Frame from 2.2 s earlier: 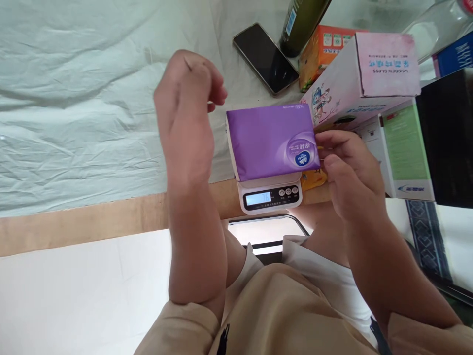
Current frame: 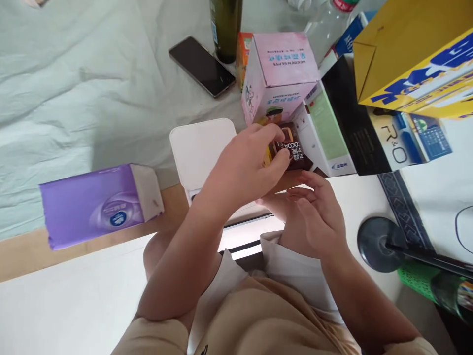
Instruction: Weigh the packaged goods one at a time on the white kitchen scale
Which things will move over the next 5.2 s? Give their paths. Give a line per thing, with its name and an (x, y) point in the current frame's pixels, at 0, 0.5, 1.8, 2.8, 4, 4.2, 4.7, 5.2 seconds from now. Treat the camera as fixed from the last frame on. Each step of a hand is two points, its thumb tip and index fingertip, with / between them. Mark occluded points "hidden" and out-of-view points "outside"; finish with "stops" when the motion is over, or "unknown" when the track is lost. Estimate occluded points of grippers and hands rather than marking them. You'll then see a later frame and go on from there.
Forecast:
brown cocoa biscuit packet: (290, 147) (292, 142) (270, 160) (299, 154) (208, 165) (208, 165) (212, 161) (216, 161)
left hand: (278, 151)/(282, 149) (289, 139)/(285, 143) (202, 186)/(206, 174) (295, 124)/(290, 145) (148, 101)/(175, 123) (171, 141)/(178, 149) (190, 135)/(184, 155) (200, 149)/(197, 146)
right hand: (294, 195)/(296, 176) (290, 185)/(291, 165) (279, 197)/(283, 182) (293, 195)/(289, 174) (235, 150)/(220, 134) (234, 150)/(224, 143) (237, 149)/(229, 141) (232, 150)/(226, 142)

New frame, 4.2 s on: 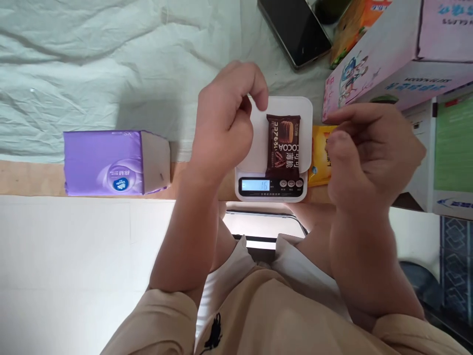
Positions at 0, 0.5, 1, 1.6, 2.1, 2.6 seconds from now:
brown cocoa biscuit packet: (283, 145) (284, 143) (283, 145) (262, 148) (210, 153) (218, 157)
left hand: (252, 105)/(258, 118) (272, 105)/(259, 127) (270, 125)/(265, 121) (268, 127)/(259, 129) (204, 132)/(203, 127) (220, 138)/(214, 134)
right hand: (331, 137)/(321, 124) (328, 137)/(321, 124) (329, 137)/(312, 125) (303, 152)/(300, 128) (306, 151)/(307, 129) (304, 150)/(308, 126)

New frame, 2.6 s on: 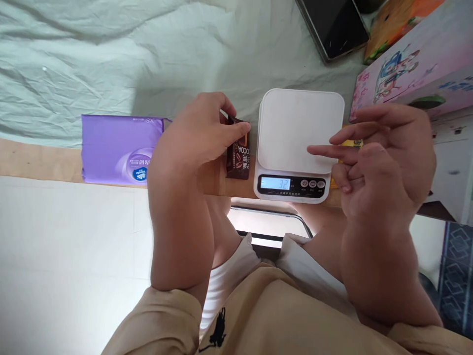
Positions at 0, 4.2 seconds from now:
left hand: (244, 129)/(236, 125) outside/(313, 88)
right hand: (351, 146)/(354, 121) outside/(379, 114)

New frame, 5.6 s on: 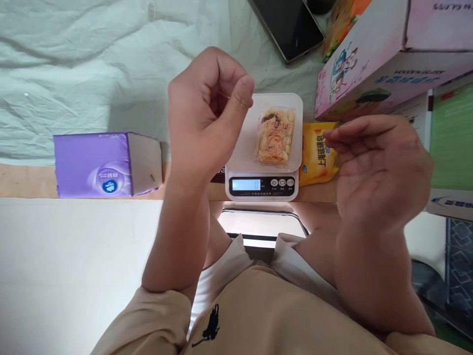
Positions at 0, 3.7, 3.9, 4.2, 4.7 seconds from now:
yellow soap packet: (319, 153) (319, 153) (319, 153) (326, 145) (332, 145)
left hand: (255, 64)/(247, 94) (216, 111)/(238, 88) (376, 168)/(371, 154) (431, 206)/(368, 154) (368, 218)/(354, 182)
right hand: (393, 128)/(348, 131) (369, 139)/(346, 140) (354, 144)/(340, 141) (366, 134)/(351, 128) (335, 154)/(359, 127)

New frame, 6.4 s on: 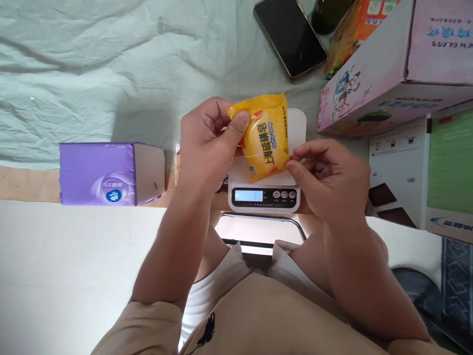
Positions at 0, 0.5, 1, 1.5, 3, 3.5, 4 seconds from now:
yellow soap packet: (262, 136) (272, 143) (271, 149) (271, 149) (212, 151) (221, 165) (221, 163)
left hand: (271, 103)/(242, 125) (256, 112)/(253, 111) (209, 77)/(219, 105) (187, 68)/(212, 139) (213, 174)/(231, 144) (208, 167)/(228, 153) (218, 181)/(226, 151)
right hand: (284, 162)/(292, 157) (288, 165)/(294, 162) (340, 155)/(334, 156) (337, 155)/(329, 154) (316, 165)/(307, 159) (324, 167)/(313, 160) (329, 168)/(316, 162)

